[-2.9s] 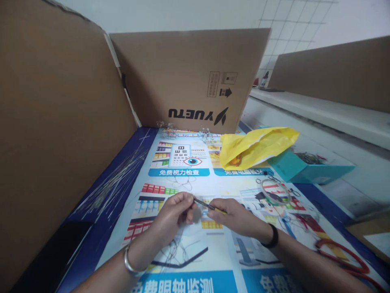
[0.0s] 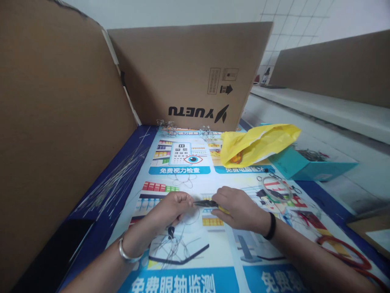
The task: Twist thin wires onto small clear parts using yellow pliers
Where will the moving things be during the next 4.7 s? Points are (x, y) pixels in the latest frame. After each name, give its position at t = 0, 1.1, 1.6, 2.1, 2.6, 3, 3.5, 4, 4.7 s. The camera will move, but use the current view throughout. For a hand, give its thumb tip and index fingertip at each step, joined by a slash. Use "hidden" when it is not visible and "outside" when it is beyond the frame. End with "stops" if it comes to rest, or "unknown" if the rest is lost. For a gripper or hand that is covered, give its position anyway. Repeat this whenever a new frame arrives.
thin wire piece: (194, 203) (192, 200) (191, 200) (192, 201) (193, 198) (192, 196) stops

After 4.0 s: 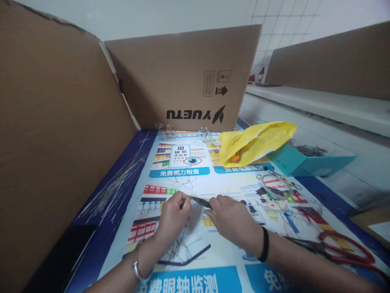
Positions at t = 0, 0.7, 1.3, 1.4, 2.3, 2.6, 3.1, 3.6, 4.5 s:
thin wire piece: (190, 198) (191, 196) (191, 196) (192, 196) (193, 205) (194, 204) (193, 204) (191, 201) (196, 204)
left hand: (189, 200)/(190, 207) (191, 197)/(190, 205) (192, 197)/(192, 203) (191, 199)/(191, 203) (196, 207)/(191, 212) (195, 206)/(192, 211) (195, 204)/(194, 210) (190, 203)/(189, 209) (196, 208)/(195, 212)

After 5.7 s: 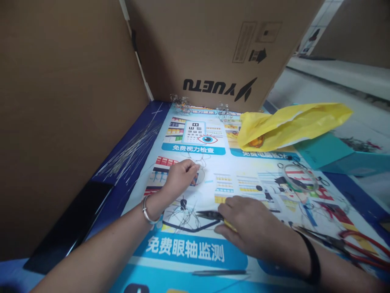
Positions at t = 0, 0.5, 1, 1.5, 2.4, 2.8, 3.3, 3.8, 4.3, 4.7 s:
yellow-handled pliers: (219, 216) (215, 218) (224, 205) (225, 197) (230, 182) (234, 177) (235, 179) (224, 196) (228, 180) (225, 184)
thin wire piece: (199, 167) (202, 170) (204, 175) (202, 166) (210, 173) (218, 184) (218, 189) (203, 174) (204, 167) (204, 168)
left hand: (199, 166)/(197, 175) (202, 170)/(199, 178) (203, 175)/(201, 182) (199, 166)/(200, 173) (208, 173)/(211, 175) (217, 179)/(218, 185) (219, 185)/(218, 194) (202, 161)/(209, 164) (201, 163)/(206, 163) (201, 168)/(207, 166)
right hand: (218, 227)/(224, 221) (219, 227)/(225, 224) (223, 213)/(224, 205) (223, 205)/(225, 203) (230, 189)/(233, 192) (226, 194)/(223, 182) (225, 190)/(227, 187) (223, 208)/(222, 205) (224, 186)/(227, 187) (221, 190)/(225, 189)

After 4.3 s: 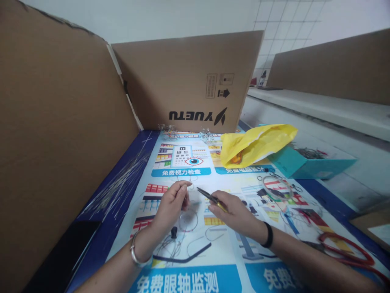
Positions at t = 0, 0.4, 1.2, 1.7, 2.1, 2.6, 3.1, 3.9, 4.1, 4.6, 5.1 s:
thin wire piece: (190, 190) (190, 191) (194, 194) (195, 195) (194, 194) (194, 191) (196, 194) (196, 195) (197, 196) (195, 195) (193, 197)
left hand: (187, 186)/(192, 186) (187, 191)/(193, 188) (196, 195)/(195, 204) (198, 196)/(195, 200) (197, 196)/(195, 201) (195, 193)/(195, 194) (199, 197)/(201, 207) (200, 198)/(203, 204) (202, 199)/(204, 208) (198, 197)/(198, 203) (195, 202)/(194, 207)
right hand: (210, 206)/(213, 206) (209, 211)/(212, 209) (210, 207)/(214, 209) (212, 202)/(212, 194) (209, 201)/(213, 198) (210, 207)/(215, 209) (211, 209)/(215, 212) (209, 209)/(217, 211) (209, 210)/(217, 213) (211, 208)/(215, 209) (212, 206)/(217, 204)

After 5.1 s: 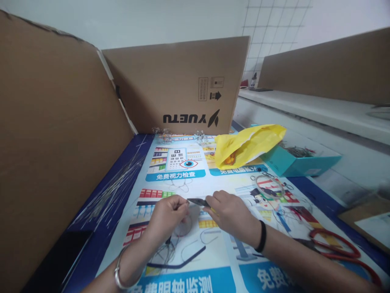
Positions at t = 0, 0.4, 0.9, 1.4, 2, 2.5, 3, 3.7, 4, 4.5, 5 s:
left hand: (188, 205)/(188, 211) (191, 201)/(190, 209) (187, 198)/(189, 197) (190, 198)/(193, 199) (189, 202)/(191, 204) (185, 201)/(187, 205) (187, 198)/(190, 202) (187, 196)/(188, 205) (188, 198)/(188, 204) stops
right hand: (206, 209)/(211, 206) (205, 207)/(207, 201) (205, 212)/(208, 218) (213, 205)/(210, 220) (205, 208)/(206, 221) (204, 210)/(214, 219) (203, 213)/(205, 214) (203, 212)/(206, 210) stops

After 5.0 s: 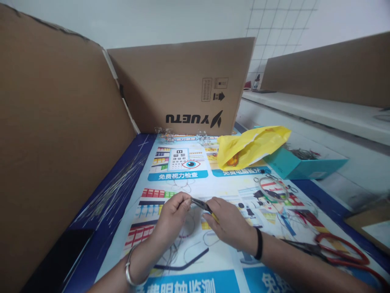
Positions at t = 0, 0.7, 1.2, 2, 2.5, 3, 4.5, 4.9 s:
thin wire piece: (192, 199) (192, 197) (186, 194) (192, 199) (192, 204) (188, 205) (192, 199) (192, 199)
left hand: (190, 200)/(192, 205) (193, 198)/(194, 201) (183, 190)/(184, 193) (186, 199)/(191, 202) (188, 201)/(193, 203) (187, 209)/(187, 210) (192, 200)/(188, 204) (191, 198)/(187, 202)
right hand: (206, 215)/(206, 211) (206, 212)/(208, 210) (206, 210)/(209, 209) (208, 212)/(210, 210) (208, 216)/(210, 215) (209, 217)/(211, 214) (211, 207)/(215, 206) (211, 207)/(215, 206)

